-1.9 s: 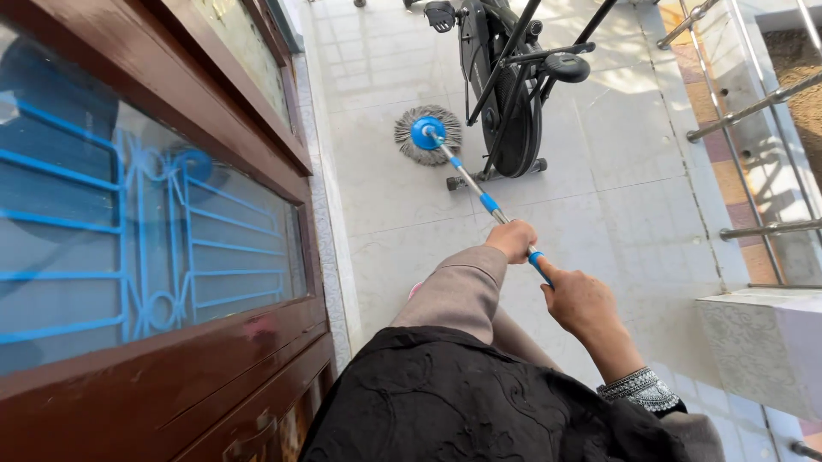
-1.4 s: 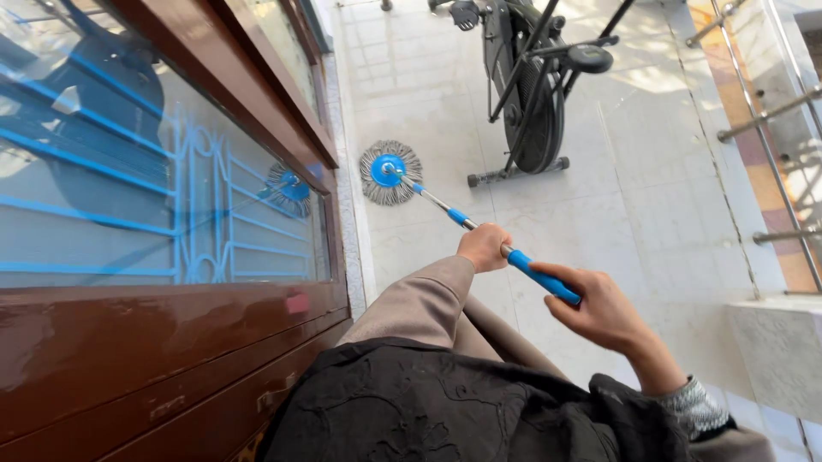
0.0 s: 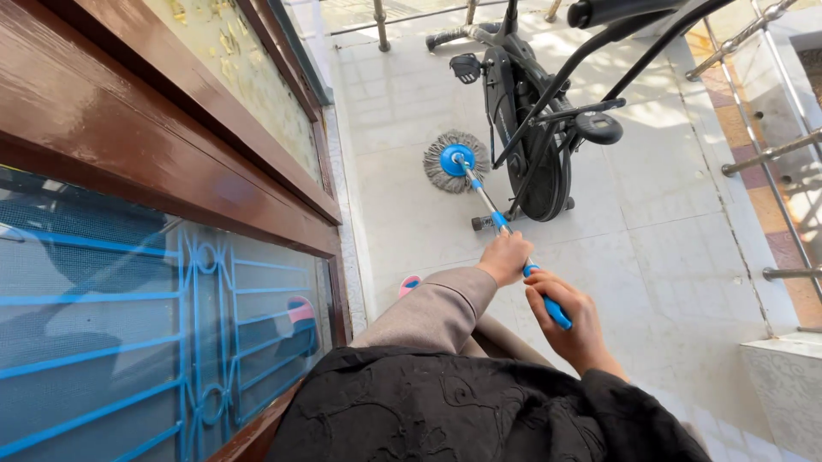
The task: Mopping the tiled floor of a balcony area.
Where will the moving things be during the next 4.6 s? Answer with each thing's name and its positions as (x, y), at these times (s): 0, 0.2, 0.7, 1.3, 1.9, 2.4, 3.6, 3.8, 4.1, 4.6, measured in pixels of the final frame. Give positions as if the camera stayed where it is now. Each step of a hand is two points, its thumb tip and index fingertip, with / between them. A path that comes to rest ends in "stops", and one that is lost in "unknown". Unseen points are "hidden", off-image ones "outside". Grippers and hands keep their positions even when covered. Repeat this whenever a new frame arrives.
blue and silver spin mop with gray round head: (497, 219) (497, 200) (459, 130) (455, 125) (415, 137) (390, 127) (443, 179) (473, 190) (468, 147) (459, 119)
left hand: (520, 259)/(521, 257) (512, 244)/(515, 240) (474, 192)/(479, 179) (469, 180)/(474, 180) (436, 185)/(439, 189) (423, 176)/(424, 179) (474, 228)/(477, 223) (493, 244)/(497, 238) (474, 207)/(479, 205) (460, 178)/(463, 178)
right hand: (528, 288)/(528, 294) (520, 270)/(515, 262) (460, 187)/(455, 180) (451, 190)/(449, 186) (426, 207)/(419, 201) (412, 195)/(405, 190) (486, 262)/(478, 255) (500, 284)/(497, 277) (466, 236)/(465, 228) (440, 202)/(441, 196)

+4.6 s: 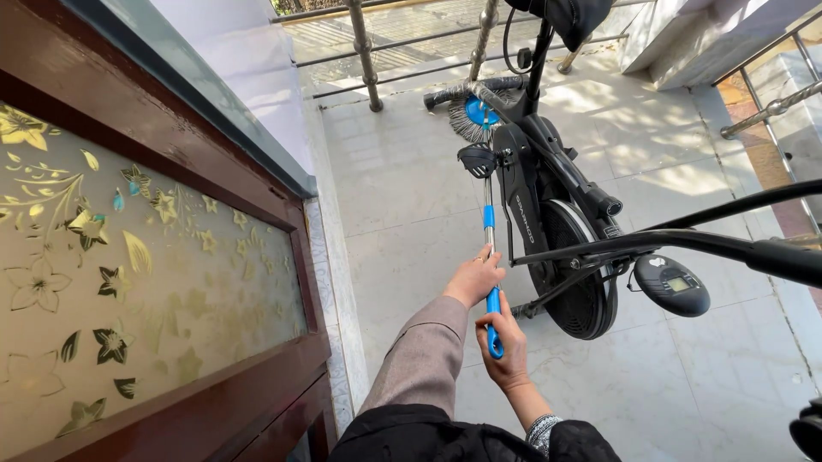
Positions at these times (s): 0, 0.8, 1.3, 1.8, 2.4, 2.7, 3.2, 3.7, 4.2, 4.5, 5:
blue and silver spin mop with gray round head: (489, 216) (448, 313) (559, 369) (522, 419) outside outside outside outside outside outside outside
left hand: (489, 276)/(492, 276) (487, 351)/(479, 347) (577, 418)/(576, 417) (557, 453)/(540, 453) outside outside outside outside outside outside outside
right hand: (478, 334)/(479, 327) (515, 452)/(508, 452) outside outside outside outside outside outside outside outside outside

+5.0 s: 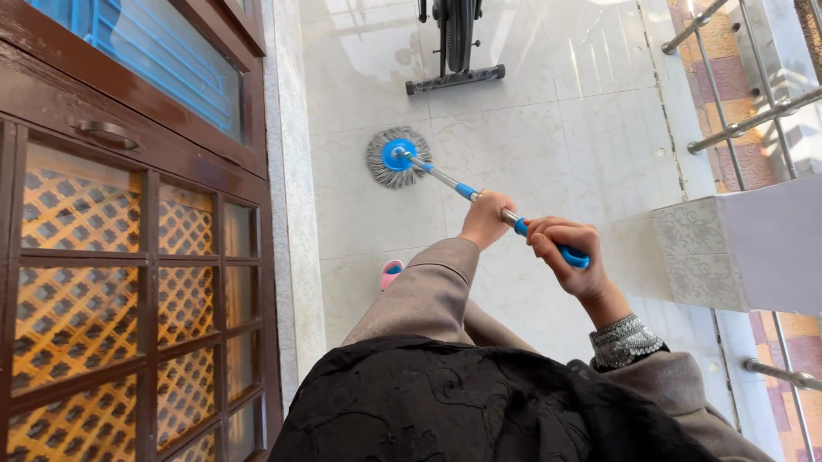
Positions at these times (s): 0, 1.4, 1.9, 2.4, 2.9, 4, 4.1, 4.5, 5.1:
blue and silver spin mop with gray round head: (464, 190) (692, 110) (732, 91) (649, 12) outside outside outside outside outside
left hand: (513, 211)/(509, 221) (700, 147)/(683, 150) (728, 134)/(719, 135) (636, 73)/(641, 70) (641, 47)/(630, 55) (798, 65)/(800, 60) (782, 45)/(783, 44) outside outside
right hand: (531, 233)/(547, 263) (791, 127)/(799, 158) outside (732, 12)/(741, 29) outside/(746, 18) outside outside outside outside

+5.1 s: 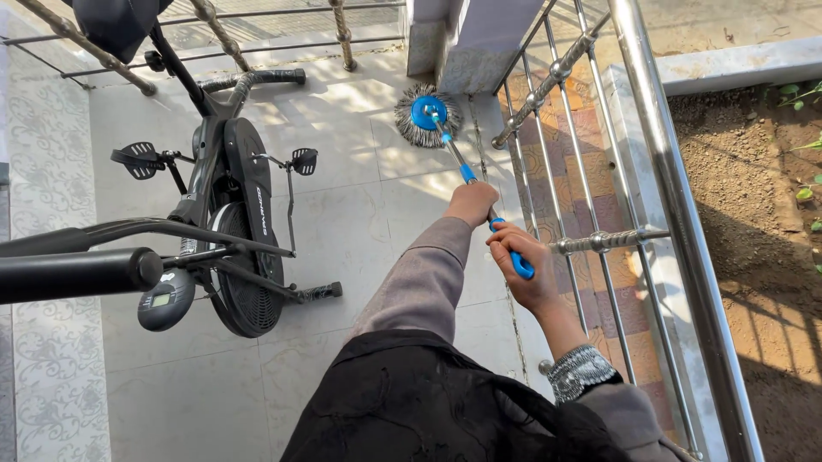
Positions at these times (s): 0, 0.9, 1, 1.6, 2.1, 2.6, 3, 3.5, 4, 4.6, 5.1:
blue and silver spin mop with gray round head: (467, 173) (387, 182) (382, 177) (342, 202) (443, 265) (411, 337) (320, 397) (436, 459) outside outside outside
left hand: (481, 207)/(489, 205) (412, 203)/(417, 207) (406, 194)/(412, 201) (376, 226)/(382, 227) (470, 287)/(473, 286) (445, 332)/(449, 325) (374, 383)/(378, 373) (476, 434)/(477, 432) outside outside outside
right hand: (492, 242)/(499, 261) (401, 268)/(417, 279) (396, 259)/(409, 269) (379, 285)/(399, 295) (483, 368)/(498, 386) outside outside outside outside outside outside

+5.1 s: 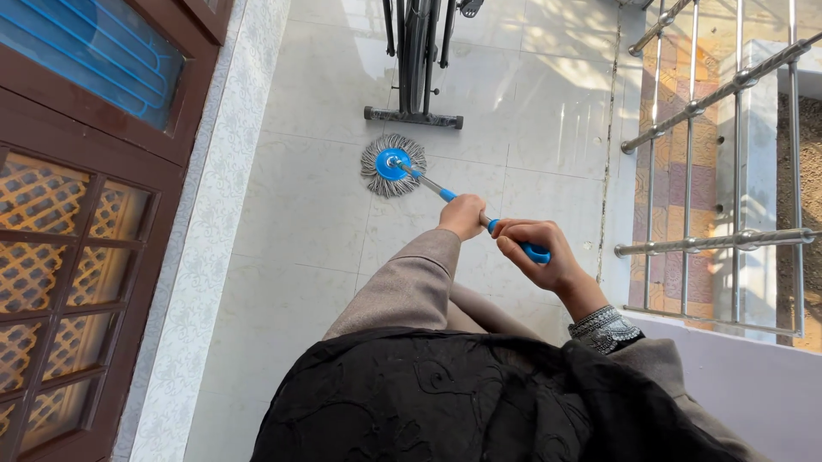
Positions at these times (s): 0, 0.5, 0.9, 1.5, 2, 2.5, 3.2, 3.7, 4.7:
blue and silver spin mop with gray round head: (447, 195) (577, 249) (629, 277) (456, 232) (417, 295) (509, 385) (382, 272) (305, 240) (231, 286)
left hand: (479, 228)/(476, 219) (586, 280)/(587, 276) (621, 311)/(625, 303) (475, 260)/(480, 252) (447, 312)/(447, 305) (538, 394)/(540, 386) (416, 283)/(423, 280) (345, 257)/(352, 259) (282, 313)/(293, 311)
right hand: (501, 235)/(514, 259) (652, 322)/(649, 348) (694, 361)/(689, 387) (474, 307)/(484, 324) (447, 395)/(460, 420) outside (366, 371)/(381, 385) (284, 324)/(299, 335) (209, 345)/(215, 356)

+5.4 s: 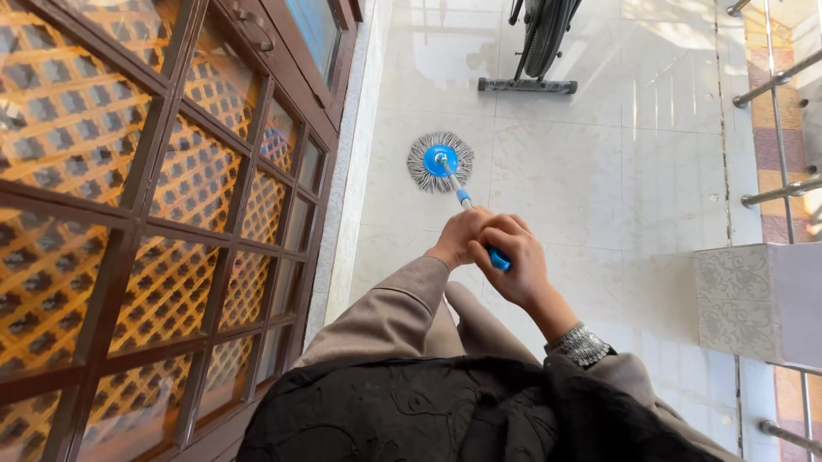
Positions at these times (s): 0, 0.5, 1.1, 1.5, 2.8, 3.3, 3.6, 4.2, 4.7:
blue and silver spin mop with gray round head: (462, 195) (430, 122) (393, 53) (388, 97) (414, 105) (464, 120) (496, 127) (566, 113) (677, 149)
left hand: (494, 236)/(496, 240) (471, 158)/(467, 154) (418, 93)/(424, 95) (414, 137)/(417, 141) (451, 141)/(446, 147) (501, 176)/(494, 176) (529, 179)/(523, 179) (572, 172)/(567, 168) (683, 211)/(678, 205)
right hand: (471, 244)/(482, 255) (445, 138)/(460, 166) (386, 60)/(399, 86) (385, 112)/(397, 143) (403, 100)/(417, 133) (472, 140)/(479, 172) (510, 134)/(513, 169) (567, 126)/(570, 155) (698, 176)/(697, 208)

